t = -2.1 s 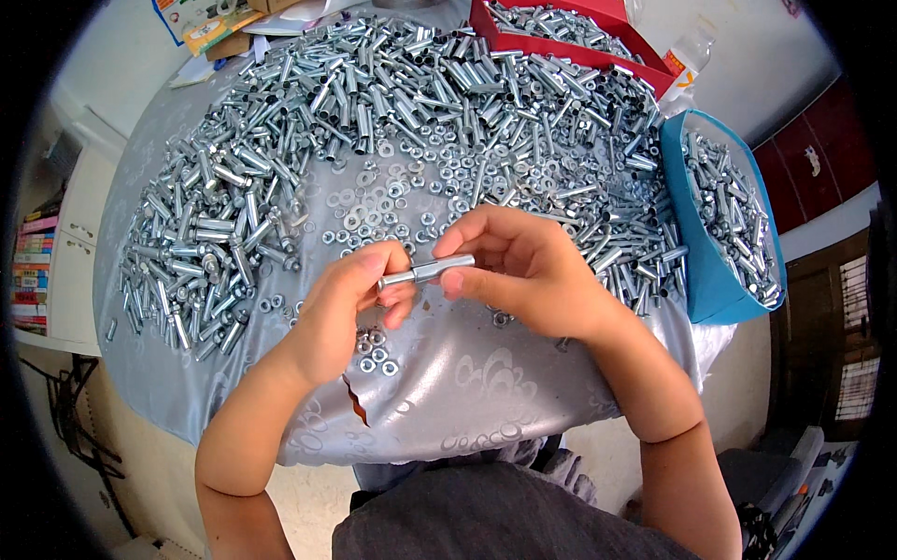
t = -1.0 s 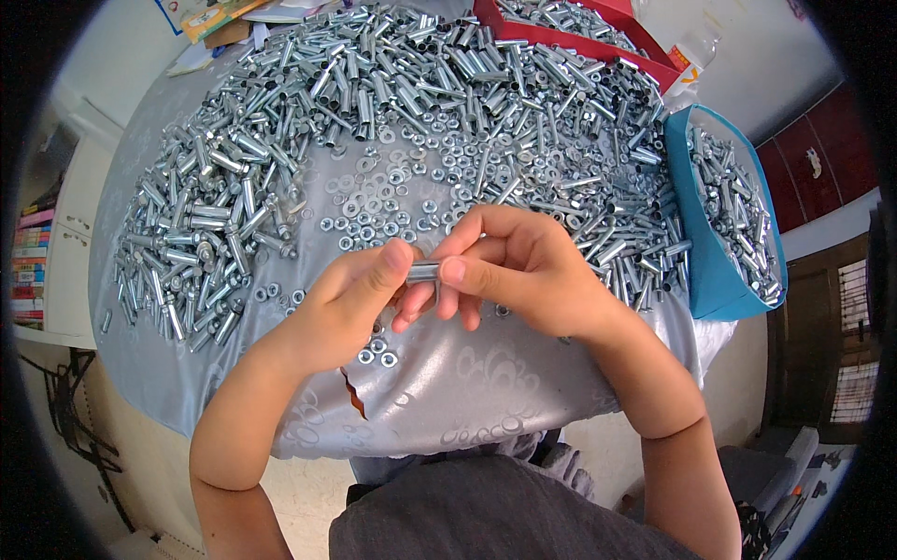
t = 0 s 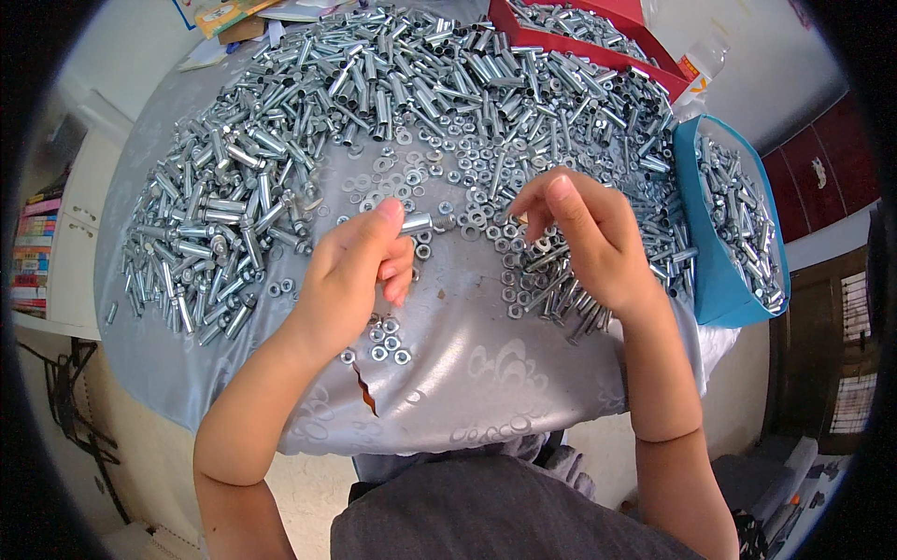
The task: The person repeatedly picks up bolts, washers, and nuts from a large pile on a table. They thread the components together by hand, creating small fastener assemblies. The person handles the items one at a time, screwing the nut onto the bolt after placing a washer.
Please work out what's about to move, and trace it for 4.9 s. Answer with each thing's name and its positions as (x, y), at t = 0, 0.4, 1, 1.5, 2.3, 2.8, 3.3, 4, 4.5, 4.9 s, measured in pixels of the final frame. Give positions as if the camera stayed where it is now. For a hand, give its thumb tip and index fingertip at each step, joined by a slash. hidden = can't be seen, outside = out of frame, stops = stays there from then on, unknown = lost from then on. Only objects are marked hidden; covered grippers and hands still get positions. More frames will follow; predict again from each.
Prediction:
silver threaded bolt: (437, 221) (428, 209) (453, 238) (456, 240) (434, 226) (420, 217) (433, 224) (436, 218) (438, 227) (440, 233)
silver metal sleeve: (413, 224) (404, 213) (430, 239) (435, 242) (440, 254) (387, 223) (398, 228) (402, 222) (404, 230) (409, 235)
flat metal washer: hidden (464, 231) (467, 245) (466, 239) (457, 253) (409, 218) (420, 225) (426, 219) (427, 228) (430, 233)
left hand: (386, 195)/(381, 267) (383, 190)/(383, 250) (411, 205)/(390, 273) (415, 218)/(395, 276) (424, 230)/(402, 282) (370, 188)/(351, 262) (378, 193)/(361, 263) (381, 190)/(364, 259) (385, 197)/(368, 261) (389, 199)/(370, 265)
right hand: (541, 190)/(523, 212) (487, 247)/(476, 223) (478, 253)/(475, 233) (471, 251)/(479, 233) (472, 265)/(471, 253) (609, 192)/(607, 181) (620, 174)/(622, 159) (588, 166)/(592, 154) (591, 164)/(595, 161) (587, 157)/(586, 143)

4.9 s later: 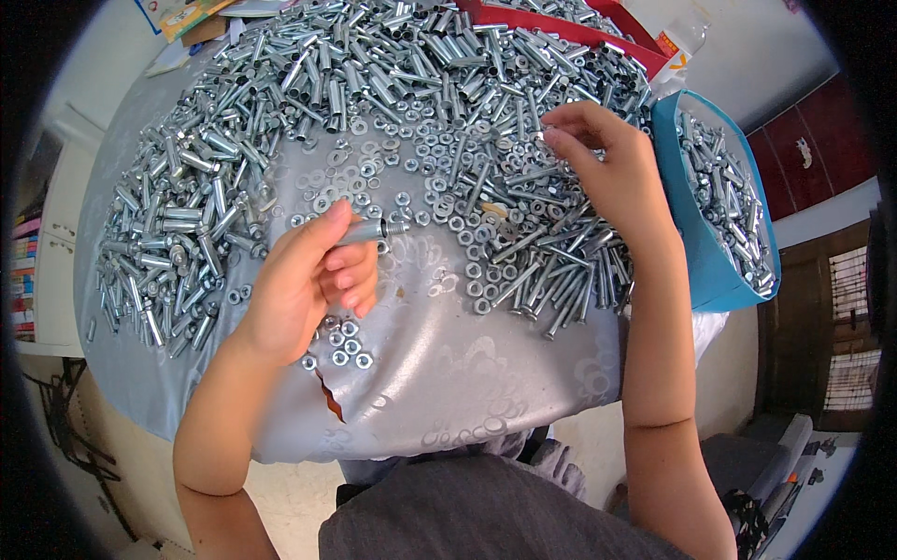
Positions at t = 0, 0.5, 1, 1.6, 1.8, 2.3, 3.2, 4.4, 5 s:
silver threaded bolt: (394, 228) (407, 230) (415, 243) (412, 253) (411, 251) (414, 242) (419, 226) (410, 233) (420, 249)
silver metal sleeve: (360, 232) (375, 234) (382, 245) (379, 254) (380, 251) (401, 251) (386, 230) (383, 235) (392, 248)
flat metal washer: (383, 230) (396, 232) (405, 244) (403, 252) (402, 250) (416, 252) (404, 226) (401, 233) (410, 247)
small spring washer: (541, 132) (447, 208) (431, 244) (425, 253) (422, 253) (421, 253) (409, 227) (405, 233) (414, 248)
silver hex nut: hidden hidden hidden hidden hidden hidden hidden (422, 234) (427, 254)
left hand: (337, 195)/(322, 267) (348, 197)/(332, 270) (356, 213)/(351, 270) (356, 212)/(338, 284) (358, 209)/(341, 282) (374, 222)/(362, 284) (351, 203)/(371, 246) (355, 207)/(350, 272) (362, 227)/(365, 282)
right hand: (557, 138)/(557, 122) (463, 216)/(457, 205) (448, 244)/(443, 236) (437, 252)/(435, 245) (436, 256)/(433, 244) (436, 266)/(436, 244) (447, 220)/(436, 200) (434, 250)/(433, 220) (434, 275)/(437, 237)

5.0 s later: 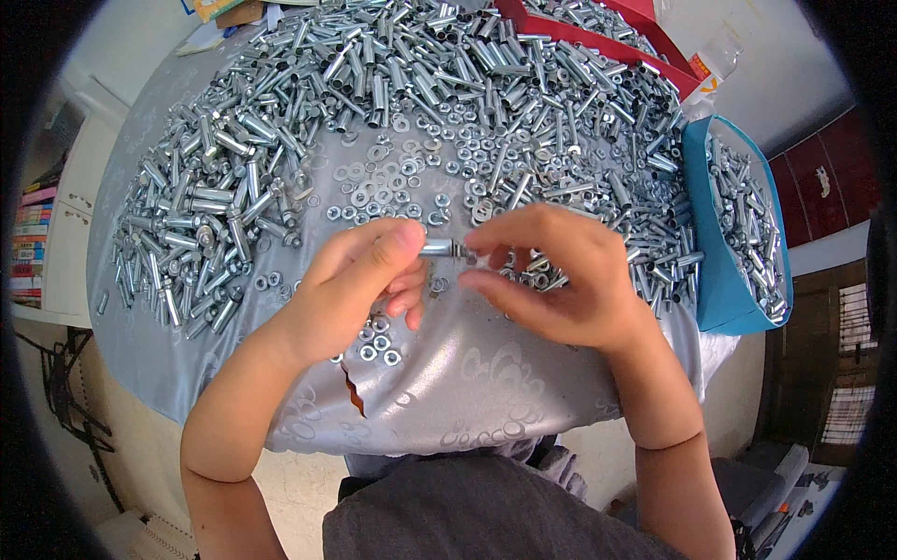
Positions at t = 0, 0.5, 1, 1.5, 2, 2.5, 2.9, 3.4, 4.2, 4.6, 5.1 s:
silver threaded bolt: (464, 251) (470, 265) (467, 275) (471, 275) (471, 275) (467, 268) (396, 259) (400, 301) hidden hidden hidden
silver metal sleeve: (436, 248) (442, 261) (444, 270) (448, 270) (449, 271) (445, 265) (448, 265) (442, 298) hidden hidden hidden
flat metal washer: (454, 248) (462, 263) (462, 274) (466, 274) (467, 273) (463, 268) (469, 266) (479, 298) hidden hidden hidden
small spring washer: (458, 249) (466, 263) (466, 275) (470, 275) (471, 275) (467, 268) (473, 268) (483, 298) hidden hidden hidden
silver hex nut: (472, 256) (478, 268) (476, 277) (480, 277) (480, 276) (476, 270) (480, 268) (490, 298) hidden hidden hidden
left hand: (409, 225)/(404, 279) (420, 237)/(432, 284) (423, 235)/(436, 289) (426, 243)/(432, 297) (427, 242)/(438, 298) (423, 238)/(434, 294) (427, 252)/(428, 296) (453, 323)/(426, 295) (361, 187)/(357, 195) (422, 235)/(401, 230) (418, 233)/(402, 233)
right hand: (477, 278)/(484, 241) (480, 300)/(481, 249) (489, 301)/(476, 265) (478, 310)/(476, 254) (469, 318)/(477, 257) (467, 289)/(479, 248) (466, 294)/(488, 270) (475, 332)/(496, 324) (595, 136)/(573, 180) (540, 204)/(532, 185) (560, 169)/(563, 153)

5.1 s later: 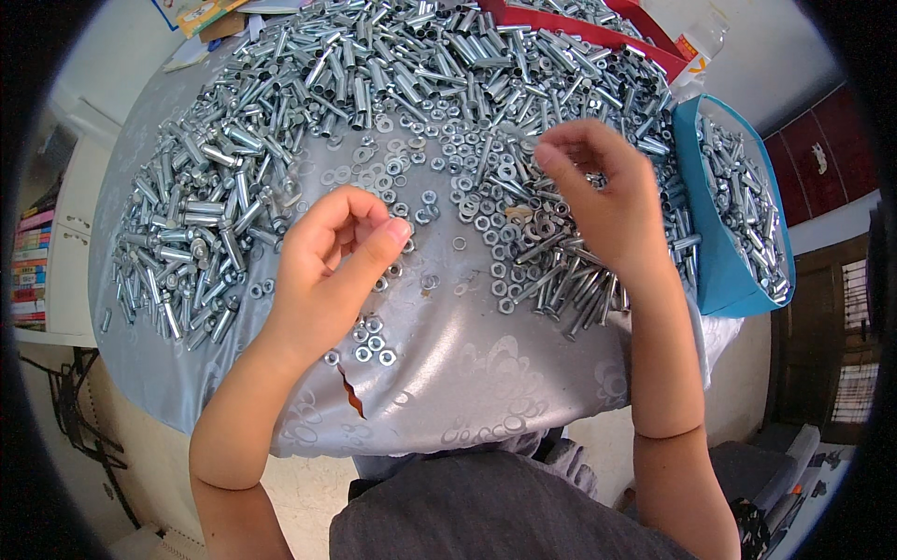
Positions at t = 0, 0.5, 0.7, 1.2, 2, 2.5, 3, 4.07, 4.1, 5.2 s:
silver threaded bolt: hidden hidden hidden (603, 125) (516, 189) (483, 232) (414, 239) (406, 217) (405, 217) (417, 221)
silver metal sleeve: hidden hidden hidden hidden (441, 254) (450, 268) (411, 228) hidden hidden hidden
left hand: (404, 232)/(388, 233) (354, 199)/(373, 249) (344, 188)/(375, 247) (379, 217)/(397, 223) (439, 275)/(434, 238) (450, 291)/(441, 253) (417, 246)/(402, 179) (362, 196)/(352, 272) (366, 198)/(355, 272) (379, 205)/(364, 273)
right hand: (545, 159)/(548, 142) (656, 90)/(630, 86) (625, 125)/(627, 129) (584, 125)/(572, 130) (496, 204)/(483, 189) (459, 265)/(461, 229) (434, 291)/(446, 244) (495, 208)/(488, 189) (493, 212)/(486, 192) (497, 203)/(496, 190)

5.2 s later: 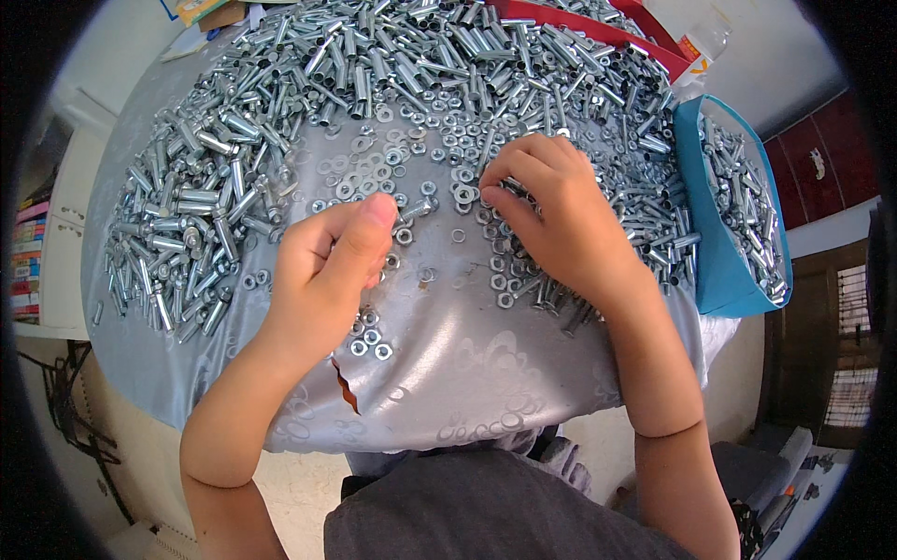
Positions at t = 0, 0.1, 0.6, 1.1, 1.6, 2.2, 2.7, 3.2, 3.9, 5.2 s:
silver threaded bolt: (416, 211) (416, 211) (420, 220) (424, 213) (422, 212) (427, 218) (433, 228) (457, 291) (432, 272) (401, 240)
silver metal sleeve: hidden hidden hidden (351, 246) (348, 246) (353, 252) (355, 256) (376, 296) (404, 273) hidden
flat metal washer: hidden hidden hidden hidden hidden hidden (472, 222) (472, 287) (418, 270) hidden
left hand: (377, 194)/(361, 264) (378, 193)/(364, 265) (391, 212)/(390, 268) (394, 208)/(405, 257) (392, 209)/(399, 265) (399, 216)/(407, 268) (401, 220)/(404, 275) (432, 288)/(398, 318) (403, 211)/(440, 278) (381, 233)/(378, 249)
right hand: (498, 195)/(497, 183) (502, 197)/(498, 185) (506, 205)/(498, 188) (484, 188)/(482, 176) (479, 201)/(477, 185) (479, 199)/(473, 180) (472, 239)/(472, 211) (479, 286)/(472, 259) (438, 298)/(448, 262) (509, 205)/(504, 189)

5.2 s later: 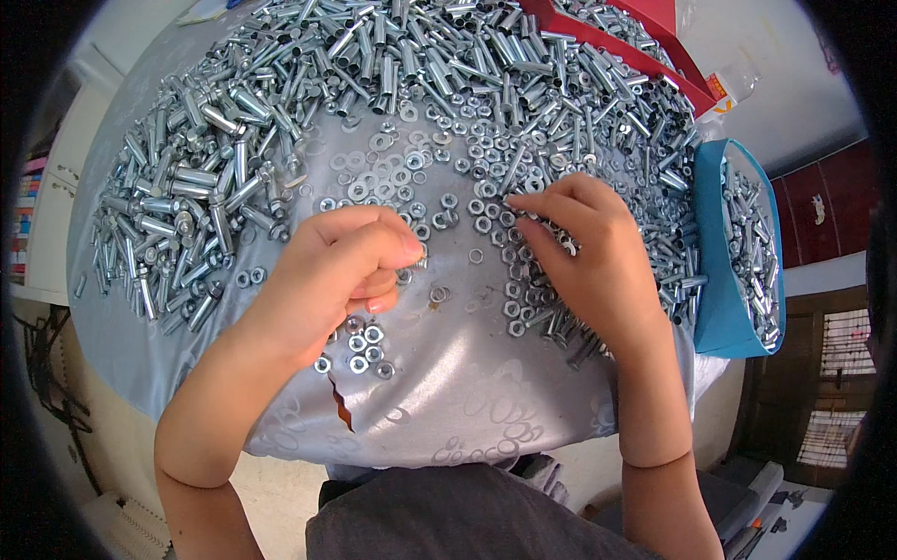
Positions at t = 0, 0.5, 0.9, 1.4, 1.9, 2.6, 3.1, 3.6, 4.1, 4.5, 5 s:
silver threaded bolt: (422, 256) (430, 265) (414, 270) (392, 278) (367, 285) (359, 278) (437, 293) (445, 298) stops
silver metal sleeve: hidden hidden (355, 258) (370, 275) (385, 290) (394, 284) (416, 281) (401, 280) (403, 287) stops
flat metal washer: hidden hidden hidden hidden hidden (429, 288) (428, 288) (438, 295) (443, 304) stops
silver hex nut: hidden (526, 198) (457, 275) (459, 307) hidden hidden (451, 297) (458, 304) (459, 311) (461, 309) (460, 302)
left hand: (401, 247)/(395, 264) (417, 251)/(411, 269) (430, 259)/(438, 275) (440, 285)/(452, 297) (453, 305)/(465, 309) (455, 309)/(464, 290) (426, 222)/(446, 254) (435, 245)/(439, 261) (448, 260)/(448, 271) stops
right hand: (533, 229)/(529, 212) (529, 215)/(538, 194) (464, 295)/(465, 269) (467, 320)/(471, 289) (467, 324)/(482, 304) (473, 332)/(477, 279) (463, 318)/(466, 276) (454, 330)/(478, 285) (456, 330)/(478, 293) (459, 335)/(478, 298) (462, 320)/(480, 283)

